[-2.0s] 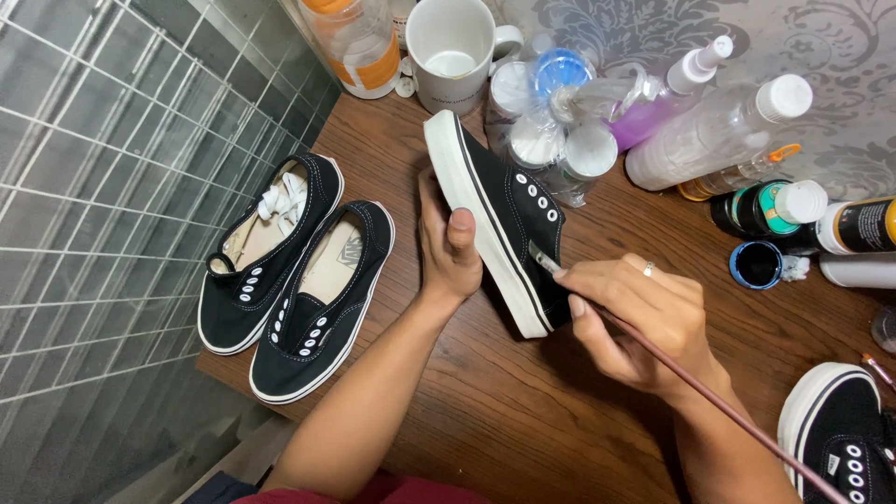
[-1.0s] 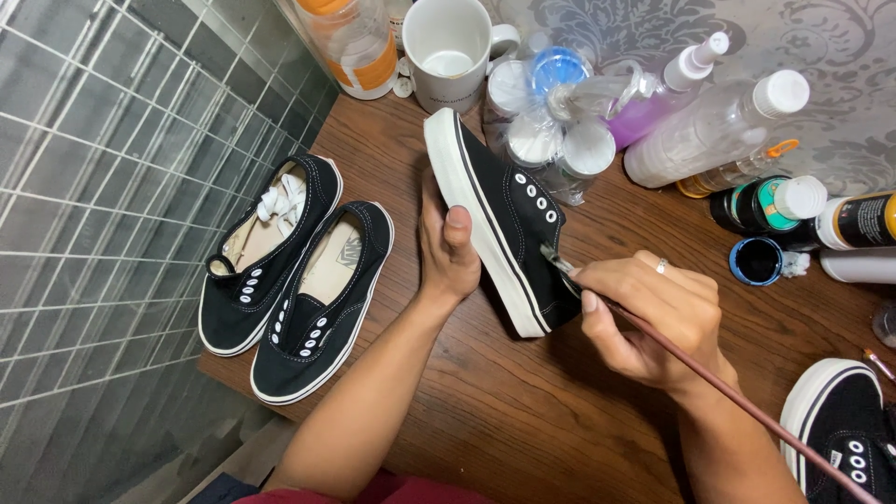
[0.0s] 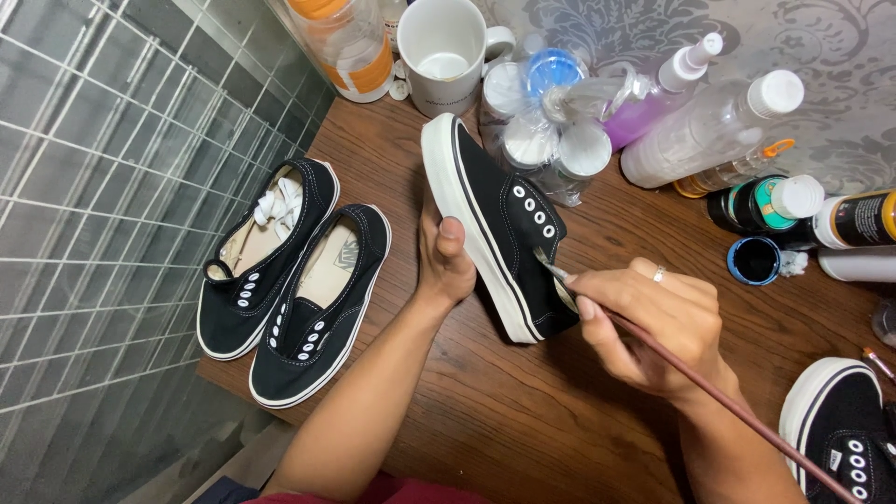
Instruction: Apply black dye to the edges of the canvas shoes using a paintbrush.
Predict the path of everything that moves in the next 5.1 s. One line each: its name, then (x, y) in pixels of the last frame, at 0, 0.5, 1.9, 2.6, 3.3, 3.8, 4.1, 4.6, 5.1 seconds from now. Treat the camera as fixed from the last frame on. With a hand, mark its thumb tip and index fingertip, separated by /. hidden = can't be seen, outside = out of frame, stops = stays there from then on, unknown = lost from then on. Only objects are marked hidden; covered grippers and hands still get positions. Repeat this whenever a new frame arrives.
black canvas sneaker with white sole: (504, 235) (503, 235) (487, 222) (497, 226) (495, 228) (490, 228) stops
long reddish-brown paintbrush: (697, 381) (670, 386) outside outside outside outside outside outside outside
left hand: (445, 236)/(459, 164) (447, 222)/(440, 150) (424, 231)/(454, 183) (427, 210)/(475, 152) (429, 211)/(472, 154) (425, 209)/(462, 159) (421, 225)/(468, 164) stops
right hand: (588, 296)/(573, 292) (574, 306)/(560, 298) (849, 279)/(850, 282) (817, 277)/(823, 275) (830, 284)/(840, 280) (842, 289)/(852, 285) (835, 290)/(844, 287) (859, 289)/(874, 294) (844, 273)/(860, 290)

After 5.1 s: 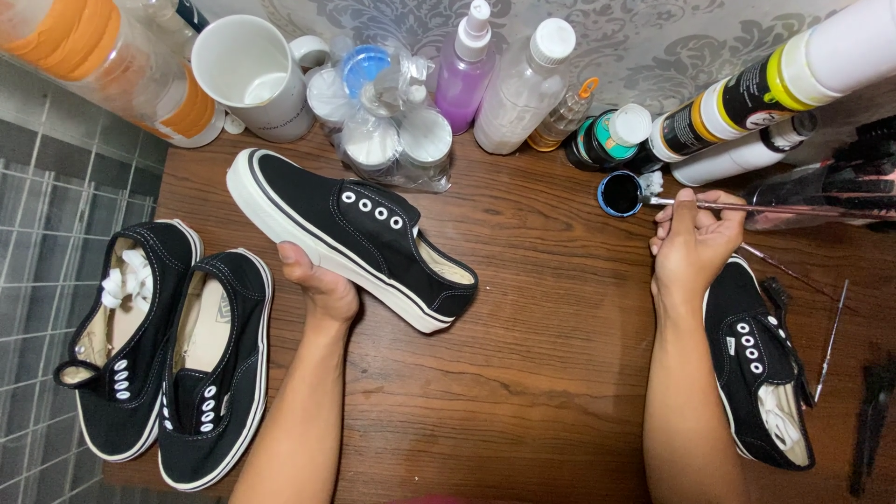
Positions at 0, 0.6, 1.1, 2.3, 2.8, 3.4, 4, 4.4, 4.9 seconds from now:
black canvas sneaker with white sole: (357, 241) (356, 241) (355, 240) (362, 238) (373, 250) (357, 266) stops
long reddish-brown paintbrush: (773, 209) (771, 210) (771, 211) (763, 238) (578, 281) (506, 341) (504, 347) (517, 356) (533, 327)
left hand: (277, 265)/(317, 193) (280, 266)/(321, 194) (279, 264)/(324, 193) (288, 261)/(325, 194) (299, 262)/(305, 187) (291, 271)/(321, 209) (292, 273)/(320, 205) (290, 279)/(320, 203) (285, 282)/(326, 202)
right hand: (685, 189)/(700, 202) (689, 192)/(703, 203) (695, 190)/(707, 202) (703, 226)/(723, 218) (508, 266)/(516, 247) (417, 294)/(409, 277) (423, 289)/(408, 275) (425, 308)/(416, 303) (431, 291)/(423, 276)

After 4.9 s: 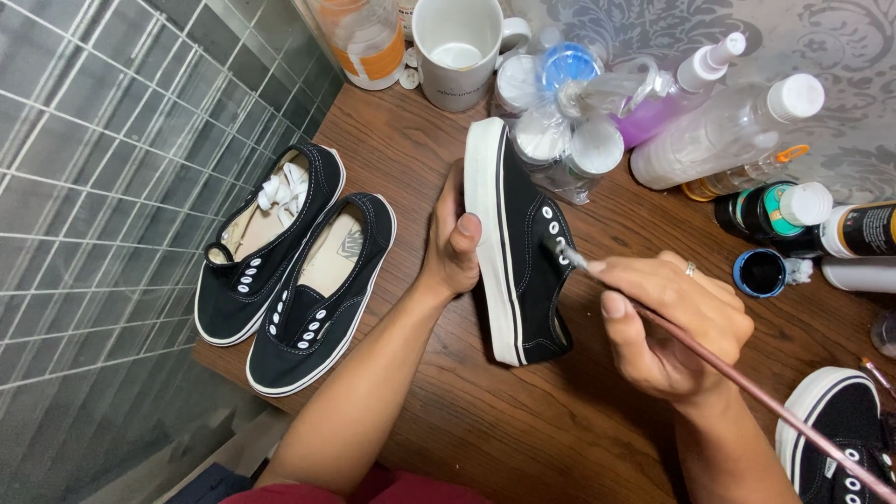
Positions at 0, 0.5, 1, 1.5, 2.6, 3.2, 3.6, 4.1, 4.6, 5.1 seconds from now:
long reddish-brown paintbrush: (722, 367) (728, 351) (733, 312) (735, 313) (732, 351) (737, 344) (723, 368) (739, 304) (749, 269) (752, 270)
left hand: (463, 235)/(497, 173) (470, 230)/(500, 172) (473, 243)/(499, 172) (476, 252)/(499, 169) (477, 247)/(499, 169) (472, 245)/(500, 173) (478, 240)/(499, 171) (487, 229)/(502, 172) (503, 208)/(508, 166) (502, 213)/(505, 165)
right hand: (613, 293)/(598, 276) (603, 289)/(587, 284) (635, 263)/(618, 247) (622, 256)/(605, 245) (617, 274)/(597, 260) (616, 280)/(596, 276) (610, 281)/(591, 269) (619, 251)/(599, 241) (627, 227)/(607, 219) (628, 232)/(608, 229)

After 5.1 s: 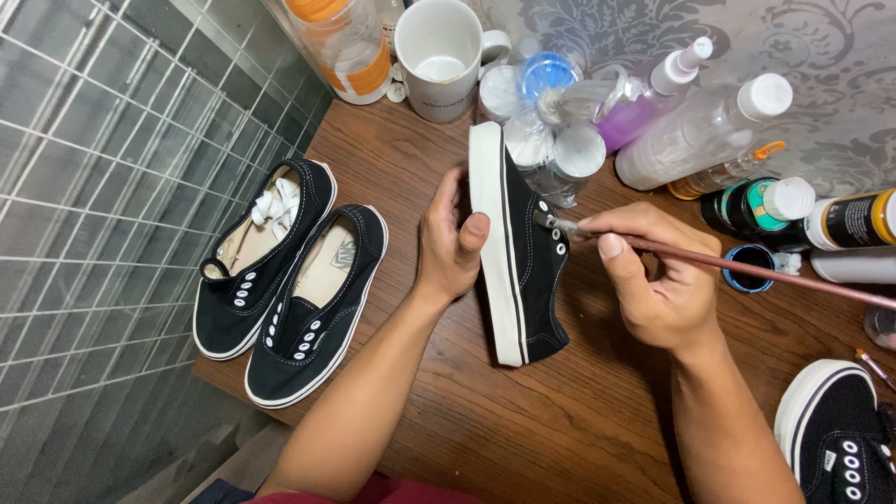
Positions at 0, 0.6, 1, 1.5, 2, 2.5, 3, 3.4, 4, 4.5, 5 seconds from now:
long reddish-brown paintbrush: (722, 262) (725, 276) (722, 274) (719, 309) (716, 322) (720, 322) (724, 329) (718, 333) (717, 327) (714, 320) (713, 320)
left hand: (484, 217)/(488, 170) (475, 224)/(492, 179) (475, 253)/(485, 171) (471, 253)/(485, 172) (467, 247)/(488, 178) (466, 234)/(484, 168) stops
right hand: (604, 230)/(586, 229) (606, 232)/(589, 226) (615, 239)/(597, 232) (604, 260)/(588, 251) (592, 273)/(575, 269) (604, 272)/(585, 272) (601, 280)/(583, 280) (593, 276)/(578, 268) (587, 281)/(570, 279) (575, 302)/(559, 302) (585, 292)/(561, 288)

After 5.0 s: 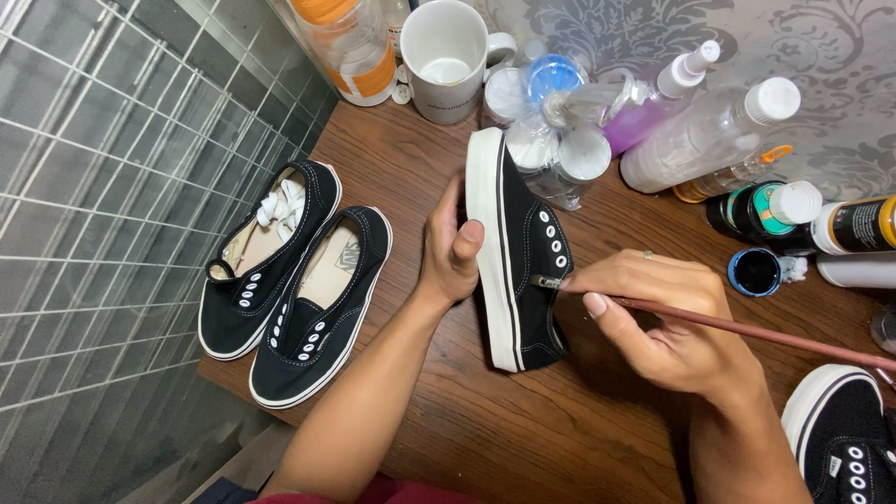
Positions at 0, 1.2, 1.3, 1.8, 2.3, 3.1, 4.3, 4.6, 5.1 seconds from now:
black canvas sneaker with white sole: (514, 253) (522, 256) (535, 265) (547, 317) (560, 352) (600, 344) (605, 337) stops
long reddish-brown paintbrush: (721, 323) (890, 308) outside outside outside outside outside outside outside
left hand: (471, 234)/(494, 168) (476, 251)/(456, 177) (480, 267)/(442, 179) (528, 386)/(470, 328) (529, 433)/(478, 324) (589, 432)/(523, 333) (595, 428)/(513, 326) stops
right hand: (591, 294)/(567, 290) outside outside outside outside (868, 304)/(871, 301) (837, 293)/(839, 287) (846, 298)/(849, 292) (845, 351)/(847, 336)

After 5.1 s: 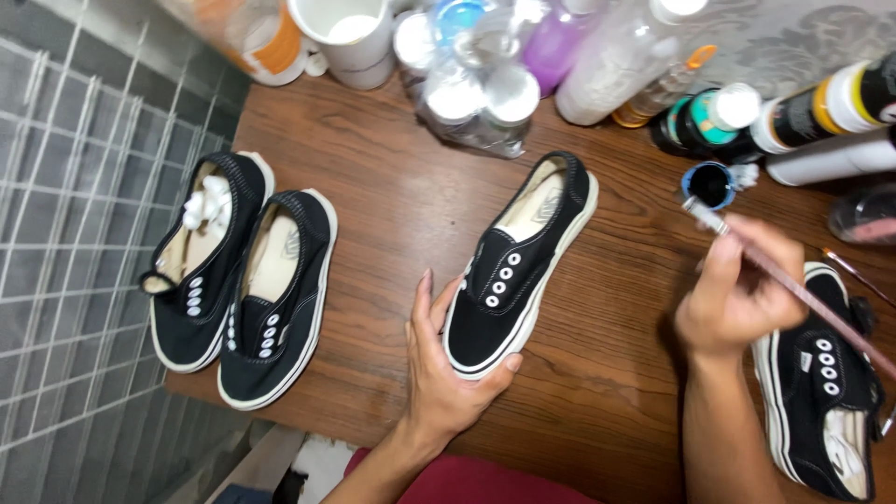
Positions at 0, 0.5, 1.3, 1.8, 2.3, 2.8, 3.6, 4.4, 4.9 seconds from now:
long reddish-brown paintbrush: (795, 287) (703, 356) (700, 368) (680, 389) (681, 377) (676, 387) (689, 304) (702, 228) (699, 293)
right hand: (734, 240)/(739, 225) (588, 289)/(590, 277) (572, 291)/(573, 282) (554, 324)/(551, 316) (546, 327)/(541, 317) (558, 334)/(547, 330) (564, 302)/(550, 301) (592, 256)/(579, 260) (584, 285)/(577, 283)

